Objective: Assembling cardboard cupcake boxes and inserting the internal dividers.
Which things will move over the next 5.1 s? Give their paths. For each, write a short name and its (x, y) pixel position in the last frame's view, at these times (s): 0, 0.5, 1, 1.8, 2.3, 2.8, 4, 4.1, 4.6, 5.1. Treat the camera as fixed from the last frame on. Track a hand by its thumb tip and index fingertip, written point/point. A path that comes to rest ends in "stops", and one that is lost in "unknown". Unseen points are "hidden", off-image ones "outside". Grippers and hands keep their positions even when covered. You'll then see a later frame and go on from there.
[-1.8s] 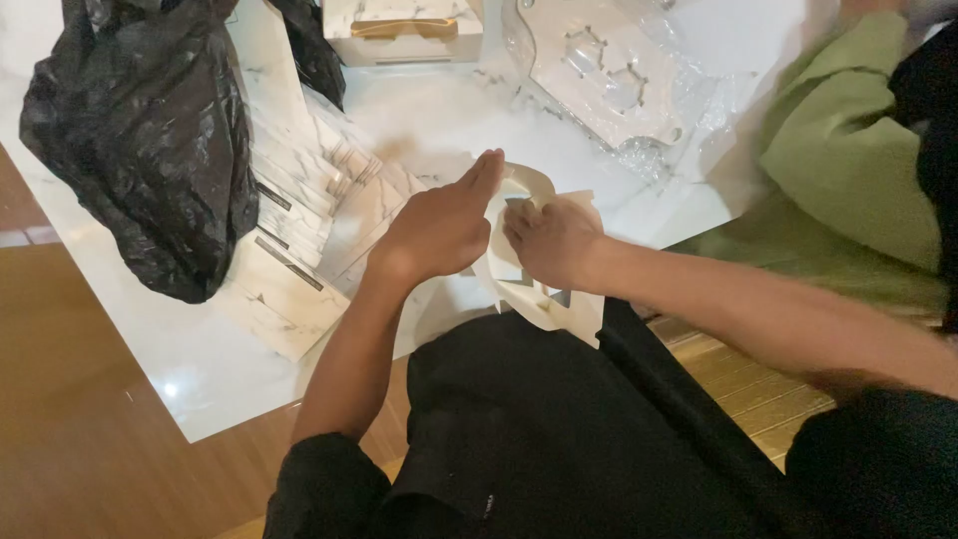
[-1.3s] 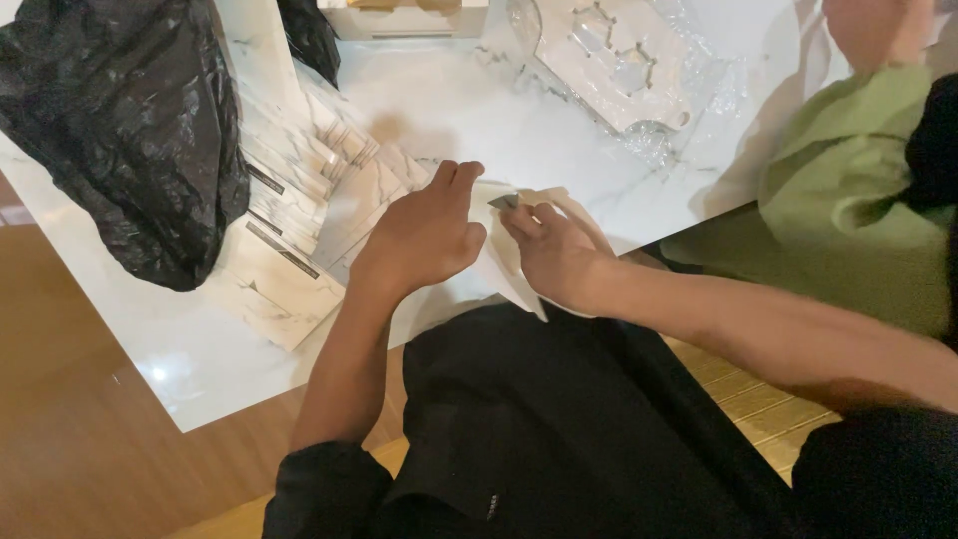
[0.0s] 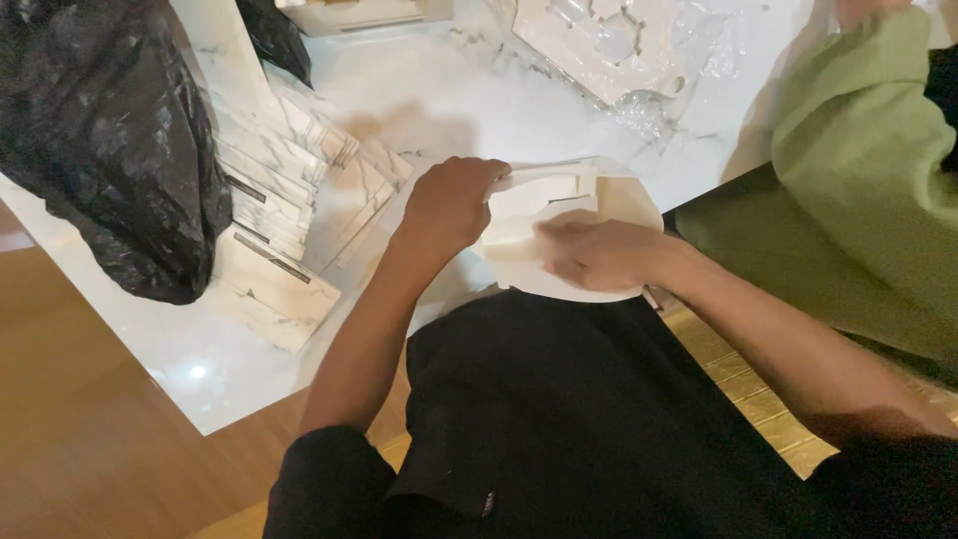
marble-patterned cardboard cupcake box: (569, 228) (561, 237) (559, 241) (557, 257) (550, 256) (550, 269) (544, 268) (545, 267) (550, 263) (543, 260)
left hand: (474, 196)/(501, 171) (463, 220)/(489, 188) (461, 224)/(491, 192) (485, 227)/(493, 204) (538, 294)/(521, 281) (521, 278)/(511, 263) (514, 283)/(501, 281) (516, 280)/(501, 277) (530, 269)/(522, 269) (524, 263)/(516, 268)
right hand: (542, 260)/(535, 229) (543, 263)/(547, 221) (545, 271)/(544, 218) (538, 288)/(531, 241) (559, 289)/(548, 271) (564, 293)/(558, 259) (551, 285)/(561, 256) (555, 289)/(558, 251) (557, 262)/(544, 231) (532, 250)/(527, 225)

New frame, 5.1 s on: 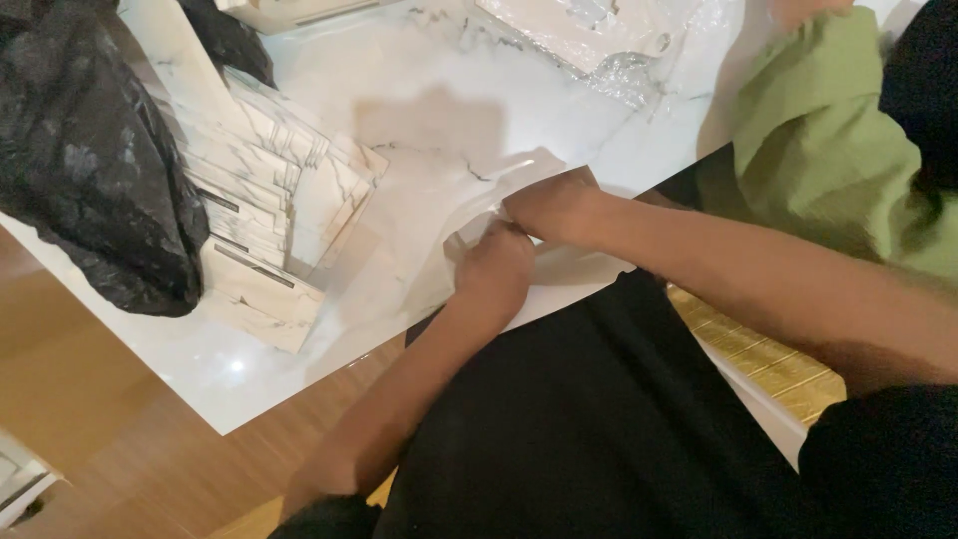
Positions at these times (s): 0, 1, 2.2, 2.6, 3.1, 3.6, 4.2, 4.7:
marble-patterned cardboard cupcake box: (534, 240) (522, 253) (537, 247) (480, 151) (471, 142) (481, 150) stops
left hand: (515, 245)/(510, 251) (494, 241)/(496, 242) (477, 297)/(435, 209) (411, 191)/(366, 153) (360, 170)/(372, 158) (415, 158)/(388, 138) (347, 139)/(355, 101) (393, 161)/(370, 148)
right hand: (520, 231)/(513, 206) (509, 211)/(510, 206) (619, 229)/(612, 198) (570, 144)/(570, 119) (567, 142)/(561, 138) (560, 116)/(563, 88) (541, 131)/(563, 50) (584, 101)/(585, 64)

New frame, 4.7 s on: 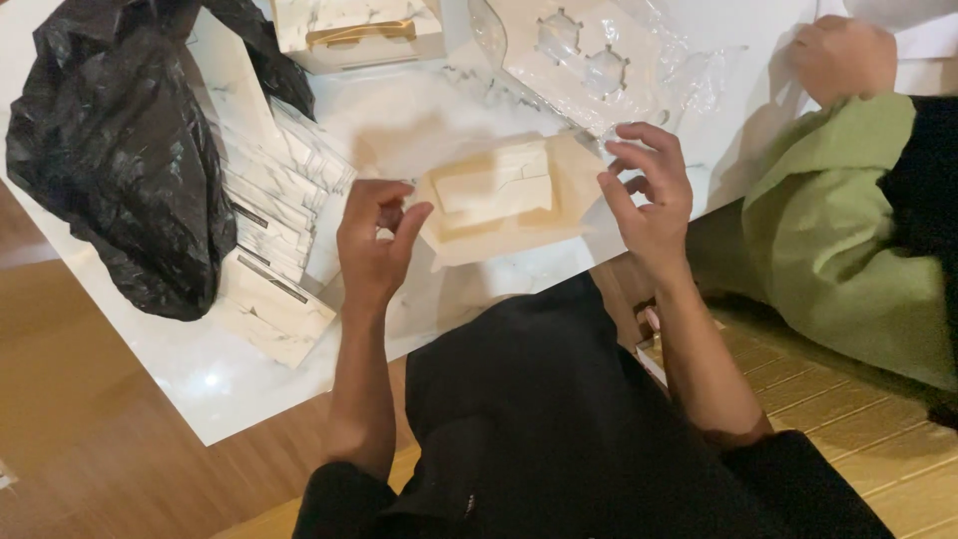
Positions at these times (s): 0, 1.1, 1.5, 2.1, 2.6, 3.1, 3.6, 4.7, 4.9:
marble-patterned cardboard cupcake box: (506, 198) (517, 178) (527, 161) (529, 166) (525, 171) (533, 178) (518, 171) (505, 183) (507, 183)
left hand: (428, 201)/(410, 188) (466, 201)/(466, 186) (500, 222)/(493, 181) (488, 216)/(509, 180) (493, 222)/(493, 187) (509, 207)/(525, 173) (459, 187)/(482, 147) (451, 204)/(448, 201) (467, 250)/(445, 204)
right hand: (603, 168)/(608, 139) (585, 188)/(595, 216) (585, 177)/(596, 185) (547, 207)/(554, 166) (542, 215)/(538, 179) (539, 225)/(544, 195) (563, 192)/(548, 143) (557, 190)/(551, 191) (533, 235)/(547, 187)

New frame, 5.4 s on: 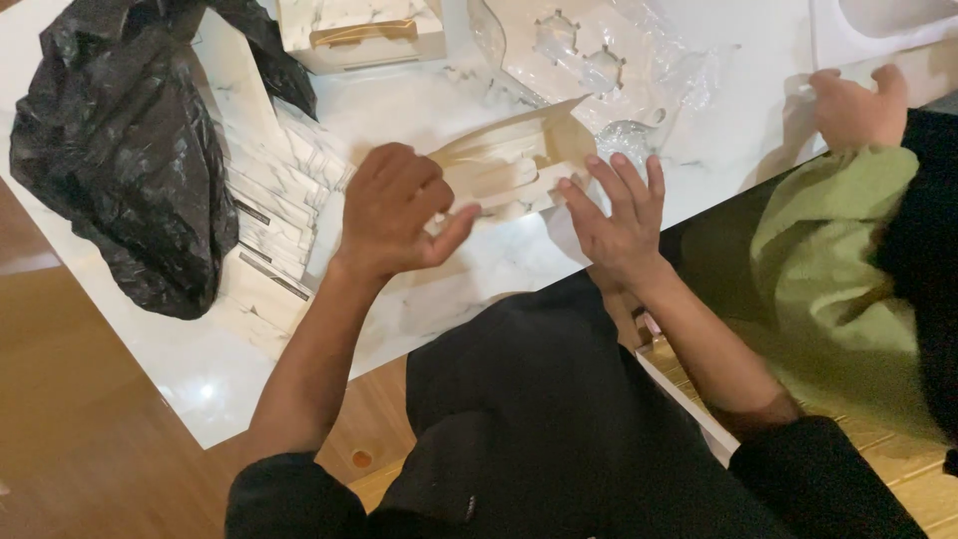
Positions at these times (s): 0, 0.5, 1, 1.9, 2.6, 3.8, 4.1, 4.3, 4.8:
marble-patterned cardboard cupcake box: (509, 165) (539, 173) (559, 192) (581, 163) (588, 164) (591, 165) (598, 164) (604, 166) (614, 176)
left hand: (473, 209)/(439, 207) (470, 191)/(465, 216) (481, 171)/(485, 161) (513, 181)/(511, 172) (522, 175)/(521, 154) (506, 197)/(536, 136) (516, 183)/(541, 142) (525, 185)/(556, 151) (547, 210)/(567, 152)
right hand: (565, 196)/(560, 175) (612, 199)/(627, 123) (601, 239)/(646, 218) (640, 196)/(668, 180) (634, 200)/(658, 169) (607, 205)/(653, 167) (598, 209)/(636, 168) (594, 211)/(656, 174) (610, 210)/(693, 175)

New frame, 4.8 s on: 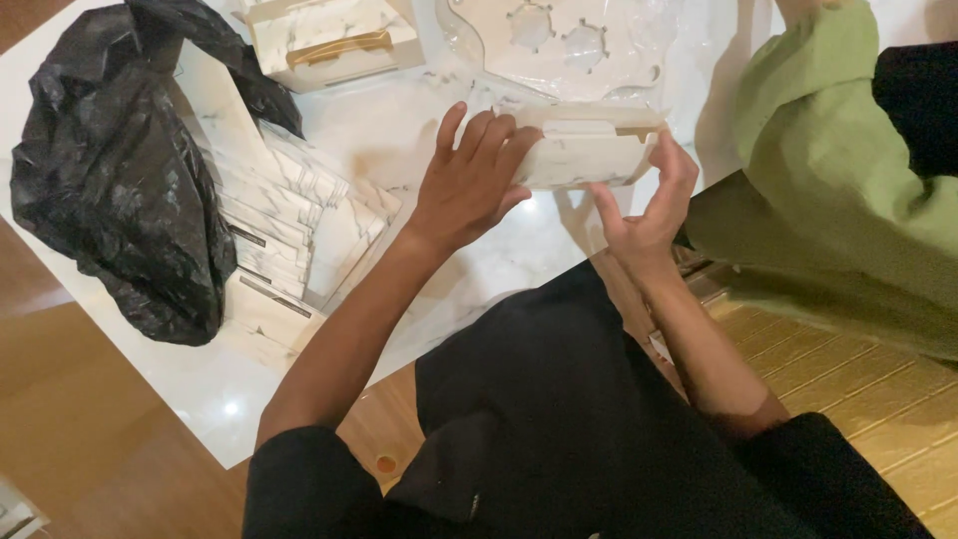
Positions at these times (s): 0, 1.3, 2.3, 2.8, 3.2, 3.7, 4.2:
marble-patterned cardboard cupcake box: (584, 147) (563, 139) (567, 142) (567, 148) (565, 154) stops
left hand: (525, 192)/(532, 130) (511, 182)/(531, 117) (545, 188)/(523, 130) (515, 144)/(522, 115) (510, 156)/(530, 126) (496, 149)/(499, 150) (521, 195)/(509, 166)
right hand: (586, 182)/(661, 132) (593, 182)/(604, 135) (618, 176)/(608, 160) (610, 181)/(613, 139) (619, 158)/(626, 137) (621, 152)/(622, 151) (621, 161)/(622, 176)

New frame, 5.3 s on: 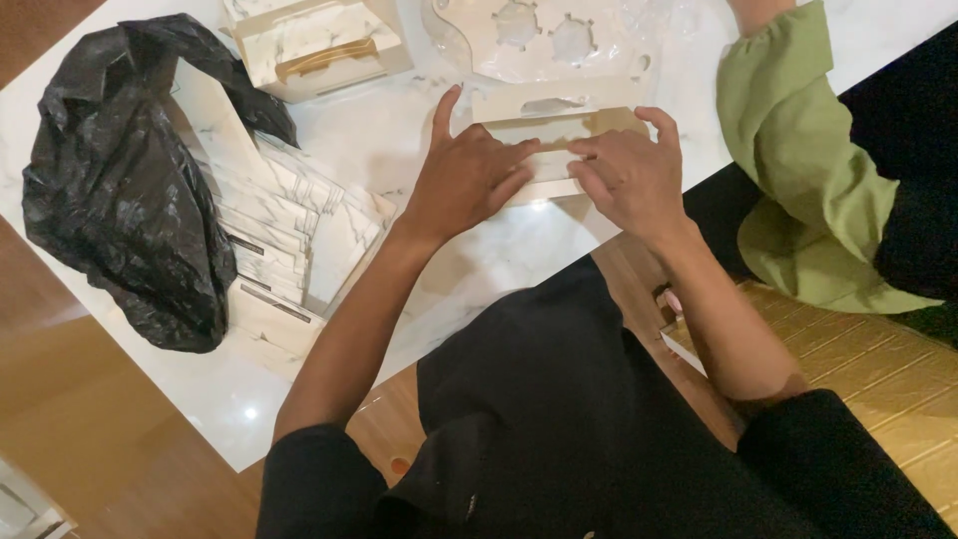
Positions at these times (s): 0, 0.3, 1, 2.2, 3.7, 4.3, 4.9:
marble-patterned cardboard cupcake box: (557, 144) (557, 147) (539, 148) (390, 145) (393, 119) stops
white cardboard divider with two holes: (543, 33) (543, 33) (543, 33) (543, 33) (881, 136) (580, 197) (510, 193)
left hand: (528, 167)/(537, 145) (522, 156)/(512, 144) (481, 133)/(482, 112) (334, 209)/(333, 196) (461, 253)/(438, 245) (515, 198)/(502, 164) (481, 240)/(492, 242)
right hand: (577, 161)/(573, 148) (593, 153)/(589, 147) (559, 174)/(572, 150) (612, 74)/(622, 39) outside (716, 151)/(710, 152) (570, 254)/(553, 221)

